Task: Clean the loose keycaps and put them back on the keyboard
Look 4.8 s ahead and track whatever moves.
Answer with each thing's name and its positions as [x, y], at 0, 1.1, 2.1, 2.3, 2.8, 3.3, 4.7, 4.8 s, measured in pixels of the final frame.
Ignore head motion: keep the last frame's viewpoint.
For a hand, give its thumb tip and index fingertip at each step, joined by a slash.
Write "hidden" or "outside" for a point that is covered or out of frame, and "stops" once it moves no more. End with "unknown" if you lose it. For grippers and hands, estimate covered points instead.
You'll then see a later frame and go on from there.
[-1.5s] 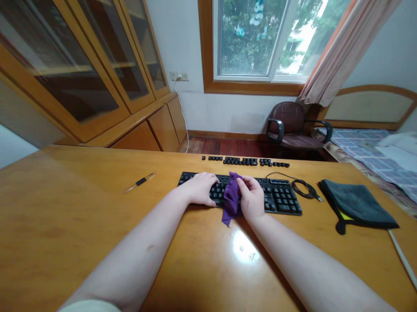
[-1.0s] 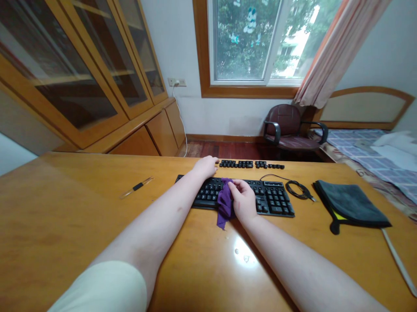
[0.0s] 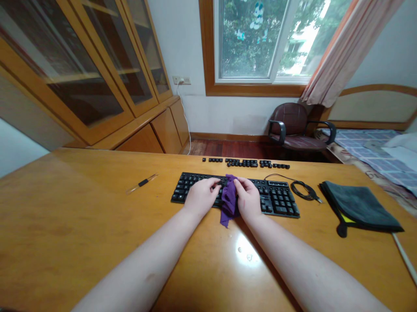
purple cloth: [229, 199] [223, 202] [223, 203] [223, 203] [224, 203] [224, 202] [220, 204] [220, 204]
right hand: [235, 180]/[232, 179] [223, 190]/[221, 182] [226, 189]/[225, 191] [224, 191]/[223, 187] [225, 189]/[224, 188] [226, 188]/[224, 186] [223, 191]/[222, 188] [222, 193]/[221, 187]

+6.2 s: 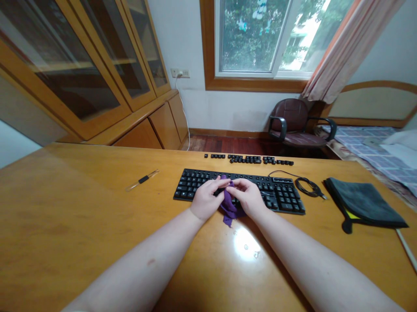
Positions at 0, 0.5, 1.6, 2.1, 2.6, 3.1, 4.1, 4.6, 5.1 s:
black keycap: [231, 184] [226, 180] [212, 176] [212, 177] hidden hidden hidden hidden hidden
black keycap: [231, 161] [231, 161] [231, 161] [231, 161] [231, 161] [231, 161] [231, 161] [231, 170] [230, 181]
left hand: [225, 190]/[229, 181] [222, 184]/[226, 177] [210, 177]/[217, 175] [211, 178]/[217, 176] [212, 176]/[215, 170] [209, 178]/[214, 167] [231, 163]/[232, 157] [229, 163]/[231, 160] [226, 188]/[229, 180]
right hand: [227, 189]/[228, 186] [230, 184]/[230, 181] [234, 182]/[234, 179] [233, 182]/[233, 179] [233, 183]/[232, 180] [230, 185]/[229, 182] [237, 182]/[235, 179] stops

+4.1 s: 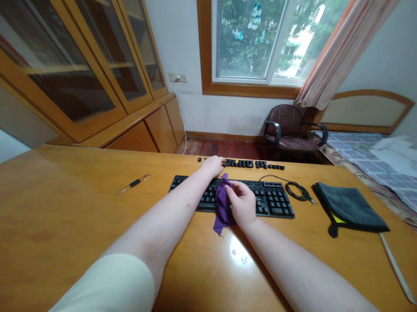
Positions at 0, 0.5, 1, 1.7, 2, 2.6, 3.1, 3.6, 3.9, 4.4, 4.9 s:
black keycap: [224, 165] [222, 174] [219, 186] [220, 184] stops
left hand: [223, 167]/[225, 161] [222, 167]/[224, 164] [215, 192]/[218, 184] [216, 187]/[219, 182] [217, 188]/[220, 184] [217, 189]/[220, 184] [218, 189]/[221, 186] [218, 189]/[221, 185] [219, 189]/[222, 184] stops

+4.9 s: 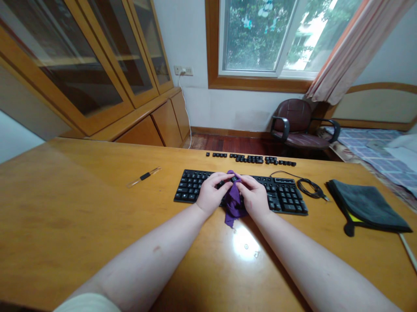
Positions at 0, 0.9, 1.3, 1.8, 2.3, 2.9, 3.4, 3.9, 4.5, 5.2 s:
black keycap: [234, 179] [233, 180] [233, 182] [233, 182] [233, 182] [231, 181] [234, 181] [230, 179] [217, 173] [217, 178]
left hand: [231, 182]/[234, 177] [229, 182]/[232, 179] [231, 183]/[232, 180] [231, 183]/[232, 179] [231, 185]/[234, 181] [230, 186]/[232, 175] [232, 186]/[231, 174] [232, 184]/[231, 176] [216, 173]/[219, 171] [219, 179]/[221, 177]

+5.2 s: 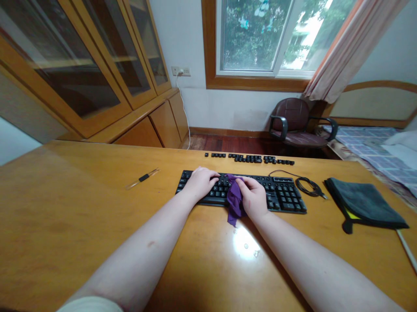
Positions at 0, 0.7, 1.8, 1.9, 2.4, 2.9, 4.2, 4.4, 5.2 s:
purple cloth: [235, 199] [234, 199] [239, 198] [242, 197] [243, 195] [243, 195] [237, 199] stops
black keycap: [236, 159] [236, 159] [236, 159] [236, 159] [236, 159] hidden [230, 177] [231, 179] [232, 180]
left hand: [218, 179]/[220, 177] [218, 180]/[220, 181] [226, 176]/[224, 173] [227, 170]/[226, 170] [237, 158]/[237, 156] [238, 162]/[238, 157] [229, 180]/[229, 175] [231, 181]/[228, 179] [232, 183]/[229, 181]
right hand: [238, 180]/[234, 179] [238, 180]/[234, 179] [244, 175]/[241, 177] [246, 173]/[243, 176] [251, 171]/[246, 174] [251, 171]/[246, 174] [233, 182]/[230, 172] [233, 183]/[228, 174] [237, 182]/[233, 180]

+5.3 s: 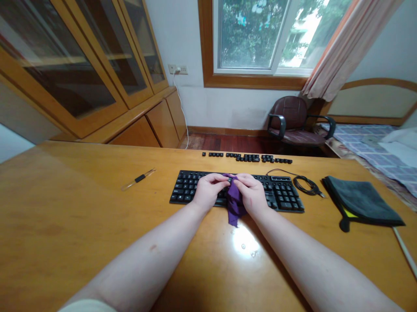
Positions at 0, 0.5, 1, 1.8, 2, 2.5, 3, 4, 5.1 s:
right hand: [234, 181]/[231, 181] [235, 179]/[232, 181] [236, 178]/[230, 179] [234, 179]/[228, 177] [233, 180]/[228, 175] [231, 182]/[229, 173] [232, 181]/[229, 175] [234, 179]/[231, 178] [236, 177]/[233, 177]

